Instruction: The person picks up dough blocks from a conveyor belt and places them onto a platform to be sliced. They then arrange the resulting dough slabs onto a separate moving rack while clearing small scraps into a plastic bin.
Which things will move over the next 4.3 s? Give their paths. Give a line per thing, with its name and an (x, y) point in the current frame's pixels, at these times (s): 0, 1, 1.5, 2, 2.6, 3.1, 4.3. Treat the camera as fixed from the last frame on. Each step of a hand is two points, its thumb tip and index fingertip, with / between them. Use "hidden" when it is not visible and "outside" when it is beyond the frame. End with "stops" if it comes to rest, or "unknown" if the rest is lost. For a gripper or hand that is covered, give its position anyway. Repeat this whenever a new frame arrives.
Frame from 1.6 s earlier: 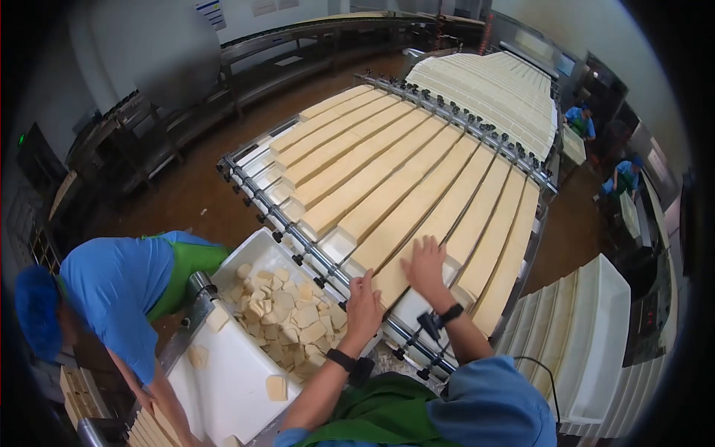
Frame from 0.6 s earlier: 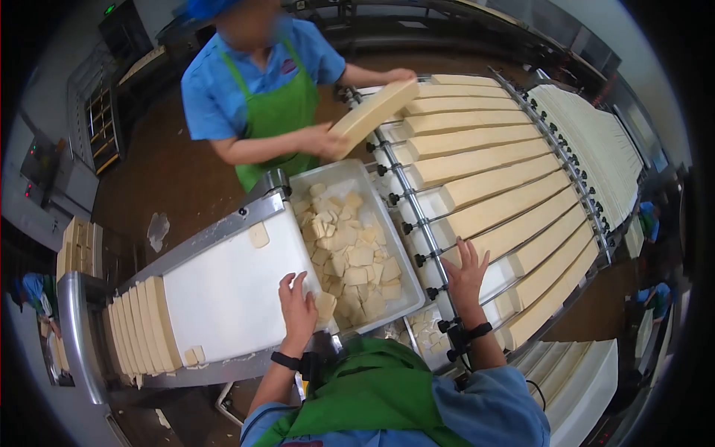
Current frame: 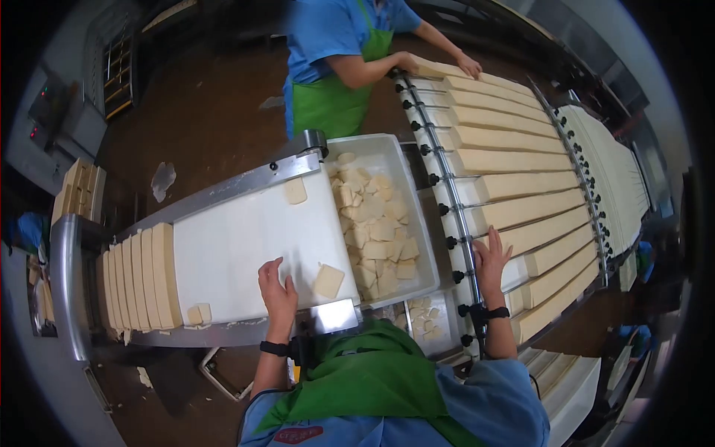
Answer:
long dough block: (166, 275) (159, 275) (166, 272) (243, 256) (374, 262) (510, 281) (530, 281)
left hand: (287, 278)/(281, 259) (184, 309)/(163, 311) (189, 305)/(168, 304) (234, 294)/(217, 270) (318, 281)/(308, 258) (488, 309)/(491, 276) (406, 265)/(411, 242)
right hand: (476, 254)/(475, 241) (168, 242)/(165, 226) (176, 242)/(177, 225) (284, 229)/(299, 214) (408, 254)/(438, 239) (521, 260)/(529, 259) (484, 292)/(489, 276)

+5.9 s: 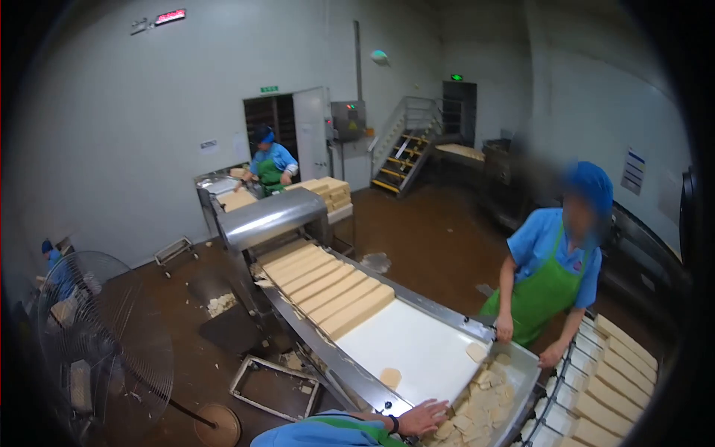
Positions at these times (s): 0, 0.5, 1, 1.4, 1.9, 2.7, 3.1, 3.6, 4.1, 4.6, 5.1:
long dough block: (357, 312) (357, 312) (357, 312) (357, 312) (357, 312) (370, 321) (383, 331) (413, 360) outside outside outside

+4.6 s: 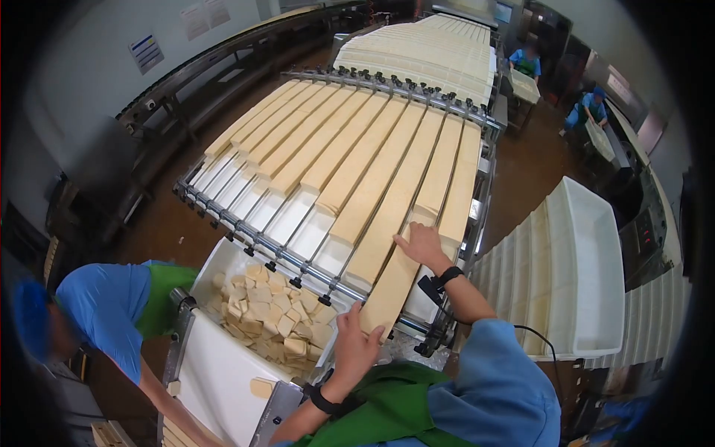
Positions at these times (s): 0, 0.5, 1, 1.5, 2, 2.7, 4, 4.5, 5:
long dough block: (391, 287) (400, 272) (399, 269) (400, 261) stops
long dough block: (202, 441) (202, 441) (202, 441) (202, 441) (202, 441) (202, 441) (210, 425) (224, 393) (249, 376)
small dough slice: hidden hidden (376, 312) (292, 348) (290, 349) (290, 349) hidden hidden hidden
left hand: (380, 330)/(358, 303) (386, 302)/(364, 280) (365, 318)/(358, 285) (295, 363)/(279, 349) (315, 378)/(303, 366) (308, 387)/(292, 378) (232, 444)/outside (235, 430)/(210, 427) (238, 410)/(217, 403)
right hand: (396, 237)/(412, 230) (397, 263)/(410, 240) (389, 306)/(379, 285) (386, 310)/(375, 305) (380, 308)/(373, 306) (386, 304)/(368, 284) (178, 410)/(171, 399) (208, 369)/(206, 348) (246, 359)/(251, 336)

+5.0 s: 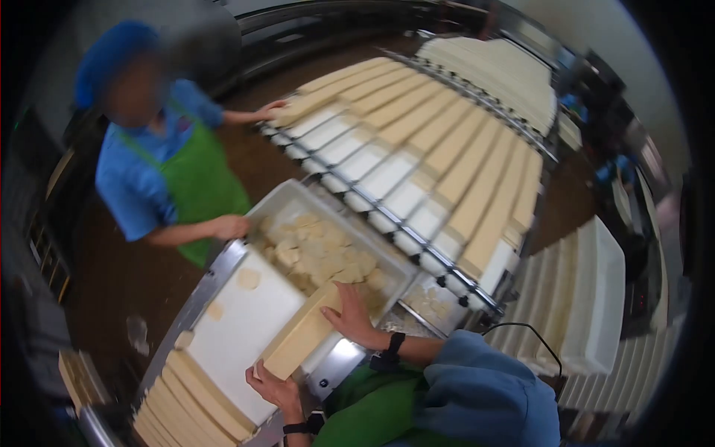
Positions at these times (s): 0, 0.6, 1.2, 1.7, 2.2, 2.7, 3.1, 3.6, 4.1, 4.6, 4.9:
long dough block: (304, 331) (515, 273) (520, 265) (523, 262) (522, 260) (517, 256) (516, 258) (513, 257) (515, 251) (514, 241) hidden
small dough slice: hidden hidden hidden hidden (481, 301) (349, 299) (359, 304) (359, 304) (359, 304) hidden hidden
left hand: (285, 369)/(261, 358) (491, 327)/(481, 293) (495, 315)/(478, 289) (494, 296)/(486, 272) (472, 300)/(482, 271) (362, 307)/(348, 291) (367, 329)/(369, 314) (372, 332)/(367, 319) (373, 332)/(367, 320) (347, 356)/(340, 346) (267, 421)/(255, 431)
right hand: (326, 307)/(338, 282) (513, 240)/(515, 240) (504, 238)/(515, 230) (509, 259)/(514, 243) (495, 299)/(489, 291) (493, 297)/(488, 293) (494, 297)/(487, 294) (492, 297)/(486, 293) (491, 293)/(483, 289) (483, 301)/(480, 274) (361, 335)/(335, 316)

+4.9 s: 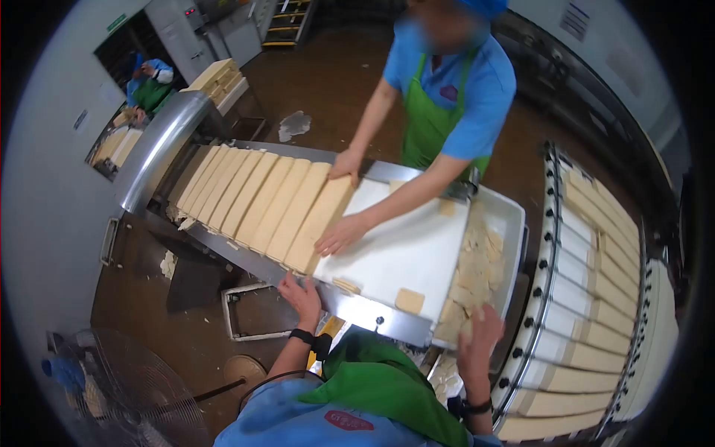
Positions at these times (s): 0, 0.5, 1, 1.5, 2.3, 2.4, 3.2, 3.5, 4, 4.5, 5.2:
long dough block: (298, 211) (300, 207) (304, 210) (363, 239) (547, 280) (567, 287) (583, 294) (584, 298) hidden hidden hidden
long dough block: hidden hidden hidden hidden hidden hidden hidden hidden (293, 203) (294, 208) (367, 233)
left hand: (311, 279)/(292, 270) (299, 254)/(273, 242) (306, 254)/(279, 241) (333, 266)/(322, 238) (496, 282)/(512, 256) (526, 289)/(544, 262) (555, 287)/(561, 272) (534, 272)/(536, 257) (307, 251)/(289, 245) (295, 249)/(270, 238) (331, 260)/(324, 232)
right hand: (458, 338)/(473, 309) (315, 196)/(321, 176) (318, 186)/(326, 170) (404, 226)/(424, 215) (571, 289)/(583, 292) (589, 293)/(597, 297) (552, 291)/(569, 280) (553, 292)/(572, 280) (361, 213)/(357, 197) (311, 184)/(319, 171) (417, 226)/(422, 224)

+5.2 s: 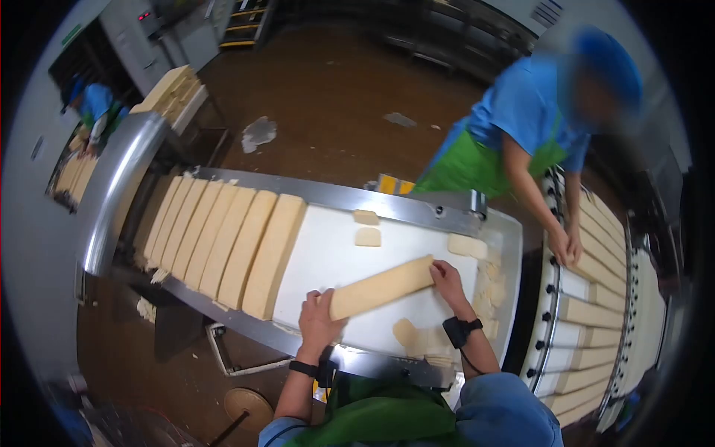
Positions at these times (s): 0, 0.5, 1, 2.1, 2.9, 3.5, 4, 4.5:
long dough block: (382, 287) (388, 287) (474, 309) (582, 336) (590, 333) hidden hidden hidden
long dough block: (274, 256) (274, 256) (274, 256) (274, 256) (274, 256) (278, 253) (283, 256) (378, 294)
left hand: (344, 320)/(332, 291) (351, 323)/(335, 288) (424, 324)/(427, 299) (569, 345)/(580, 318) (528, 319)/(536, 301) (281, 308)/(251, 297) (285, 304)/(254, 292) (335, 325)/(320, 291)
right hand: (430, 267)/(432, 262) (435, 269)/(445, 259) (498, 306)/(518, 296) (584, 328)/(592, 332) (561, 325)/(581, 313) (309, 235)/(310, 213) (293, 227)/(302, 207) (409, 280)/(433, 265)

